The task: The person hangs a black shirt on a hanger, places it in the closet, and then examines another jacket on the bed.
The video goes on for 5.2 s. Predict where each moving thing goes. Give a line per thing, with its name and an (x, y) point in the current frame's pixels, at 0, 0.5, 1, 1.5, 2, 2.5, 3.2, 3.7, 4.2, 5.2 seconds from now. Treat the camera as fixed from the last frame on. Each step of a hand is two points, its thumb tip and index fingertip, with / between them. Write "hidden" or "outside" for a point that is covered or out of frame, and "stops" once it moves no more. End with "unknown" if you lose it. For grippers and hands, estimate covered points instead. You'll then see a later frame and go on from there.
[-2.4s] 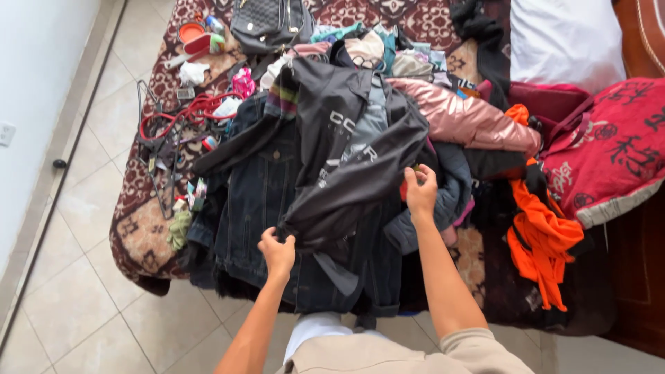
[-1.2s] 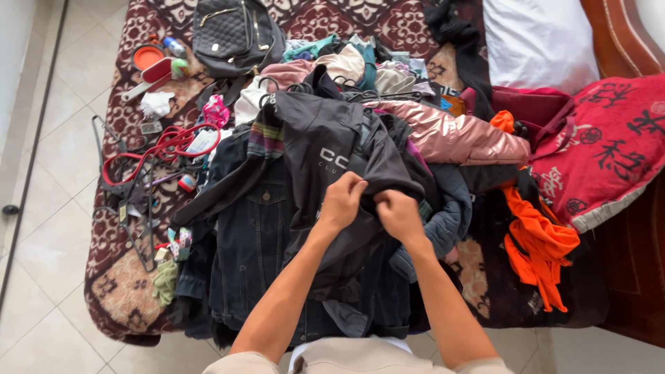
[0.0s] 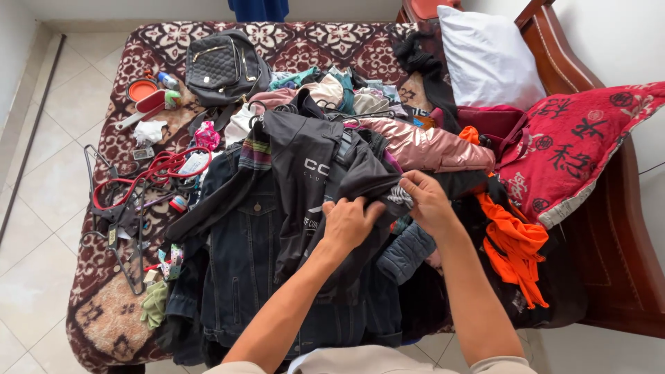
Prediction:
dark gray jacket with white lettering: (330, 182) (330, 188) (329, 199) (336, 199) (351, 215) (350, 214) (354, 220) (352, 214) (352, 213) (358, 221)
left hand: (375, 202)/(365, 212) (394, 217)/(394, 204) (394, 215)/(390, 214) (413, 217)/(411, 215) (435, 238)/(433, 233) (420, 235)/(413, 226) (443, 236)/(437, 225) (410, 243)/(413, 231) (436, 225)/(431, 227) (448, 225)/(435, 216)
right hand: (403, 180)/(399, 182) (404, 219)/(403, 183) (423, 212)/(431, 193) (395, 233)/(395, 223) (427, 216)/(423, 212) (448, 223)/(434, 219) (431, 235)/(429, 222) (469, 217)/(466, 215) (464, 226)/(467, 215) (496, 219)/(491, 222)

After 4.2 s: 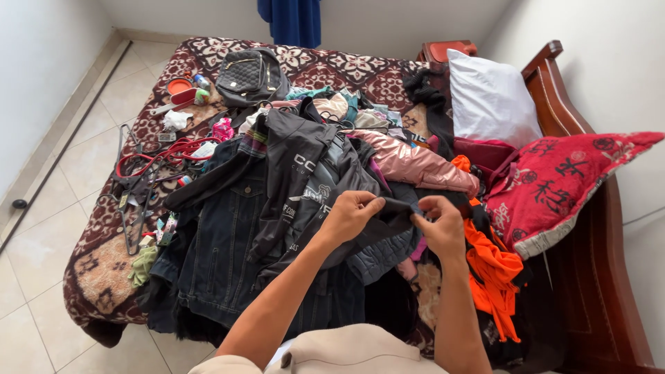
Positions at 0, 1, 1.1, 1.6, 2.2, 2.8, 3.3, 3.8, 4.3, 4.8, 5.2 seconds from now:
left hand: (383, 204)/(382, 209) (391, 201)/(382, 194) (408, 225)/(396, 205) (372, 213)/(370, 203) (402, 206)/(404, 214) (416, 222)/(410, 226) (388, 246)/(388, 222) (409, 229)/(401, 215) (399, 212)/(399, 207) (417, 234)/(418, 228) (399, 247)/(402, 204)
right hand: (414, 216)/(418, 206) (435, 204)/(432, 209) (433, 206)/(432, 214) (457, 197)/(456, 197) (415, 227)/(430, 197) (411, 233)/(410, 224) (447, 223)/(446, 220) (444, 218)/(443, 221) (437, 227)/(447, 218) (410, 236)/(411, 233) (419, 238)/(413, 226)

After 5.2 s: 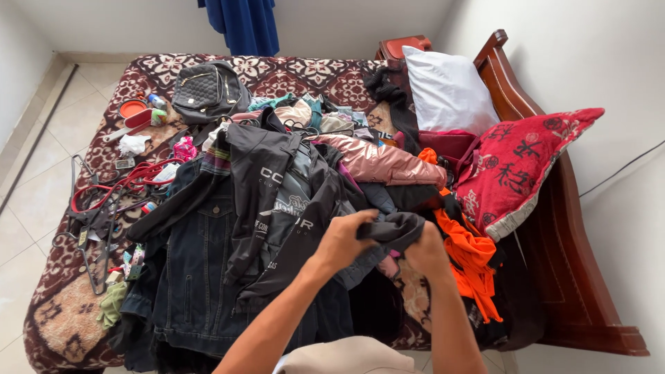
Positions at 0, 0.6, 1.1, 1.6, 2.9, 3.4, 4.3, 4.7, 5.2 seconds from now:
dark gray jacket with white lettering: (290, 202) (289, 200) (290, 201) (295, 201) (291, 203) (293, 201) (290, 198) (293, 202) (303, 202)
left hand: (376, 248)/(374, 205) (348, 234)/(336, 225) (341, 221)/(332, 214) (394, 230)/(391, 227) (391, 236)/(387, 234) (367, 208)/(368, 212) (400, 244)/(399, 237) (404, 237)/(399, 232) (414, 236)/(418, 235)
right hand: (395, 236)/(388, 225) (459, 223)/(456, 222) (440, 223)/(447, 230) (403, 234)/(412, 222) (384, 237)/(382, 231) (382, 235)/(379, 237) (431, 231)/(422, 236) (422, 237)/(413, 239) (429, 234)/(420, 233)

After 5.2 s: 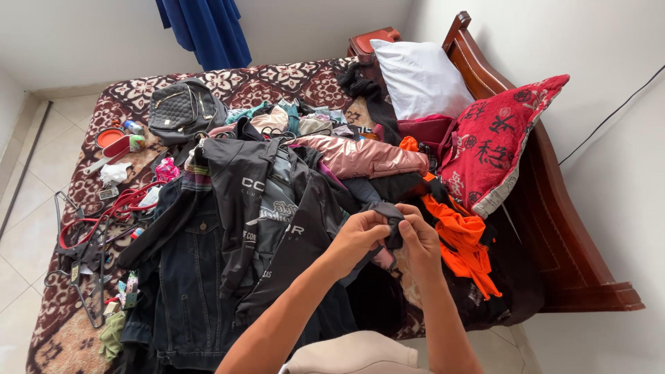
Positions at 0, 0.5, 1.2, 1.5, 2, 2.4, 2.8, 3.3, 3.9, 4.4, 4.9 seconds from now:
dark gray jacket with white lettering: (275, 210) (290, 210) (303, 205) (302, 208) (290, 206) (285, 199) (293, 195) (296, 196) (295, 197) (281, 199) (265, 204)
left hand: (388, 229)/(393, 227) (396, 215)/(378, 217) (431, 271)/(429, 259) (426, 260)/(431, 256) (386, 240)/(388, 216) (273, 286)/(266, 284) (251, 292)/(244, 297) (240, 272)/(243, 274) (238, 273)/(240, 275) (243, 278)/(245, 283) (263, 282)/(263, 285)
right hand: (402, 224)/(394, 225) (401, 240)/(406, 232) (425, 263)/(425, 253) (428, 262)/(426, 250) (425, 190)/(420, 182) (354, 247)/(352, 239) (285, 281)/(286, 290) (277, 284)/(279, 291) (282, 305)/(281, 307) (279, 285)/(277, 286) (281, 289)/(284, 278)

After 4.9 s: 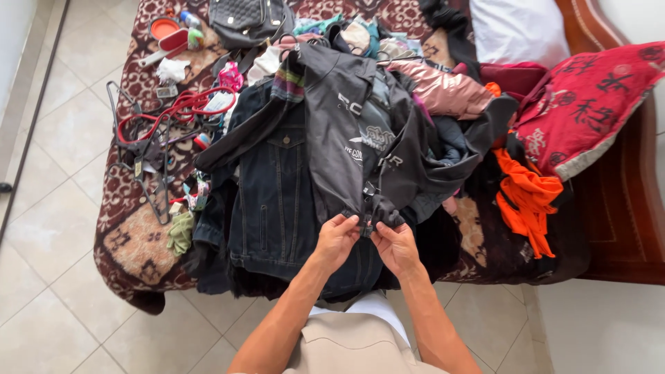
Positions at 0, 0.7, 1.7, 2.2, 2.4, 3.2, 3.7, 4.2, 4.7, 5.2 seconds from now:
left hand: (354, 215)/(355, 217) (369, 218)/(368, 215) (371, 214)/(368, 214) (374, 213)/(370, 214) (372, 212)/(368, 213) (376, 214)/(372, 212) (381, 215)/(379, 212) (382, 217)/(379, 214) (374, 215)/(372, 212) (374, 220)/(373, 218)
right hand: (378, 225)/(380, 214) (383, 223)/(387, 214) (384, 219)/(388, 210) (385, 218)/(389, 208) (384, 220)/(389, 210) (388, 217)/(392, 209) (393, 214)/(396, 206) (393, 212)/(400, 203) (378, 224)/(383, 213) (380, 216)/(380, 216)

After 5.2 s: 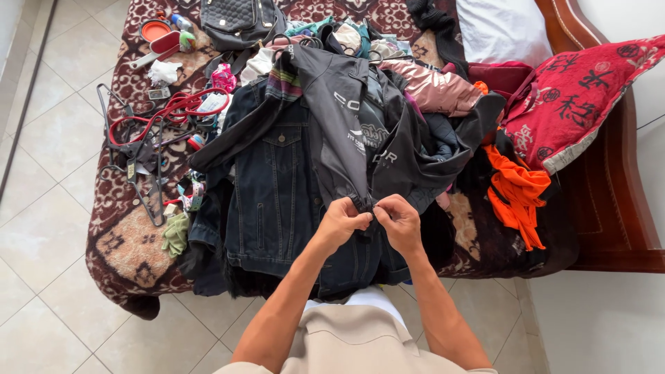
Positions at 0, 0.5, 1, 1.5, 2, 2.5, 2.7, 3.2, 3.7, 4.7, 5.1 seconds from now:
left hand: (371, 214)/(369, 212) (358, 205)/(357, 206) (362, 211)/(363, 209) (357, 207)/(356, 208) (361, 209)/(361, 211) (363, 194)/(361, 203) (365, 198)/(364, 206) (368, 205)/(372, 209) stops
right hand: (376, 209)/(376, 209) (370, 211)/(373, 208) (373, 211)/(377, 209) (374, 214)/(372, 205) (368, 220)/(369, 210) (362, 232)/(364, 230) (372, 227)/(376, 222) (377, 226)/(378, 221) (381, 229)/(383, 225) (378, 232)/(379, 226) (382, 225)/(381, 222)

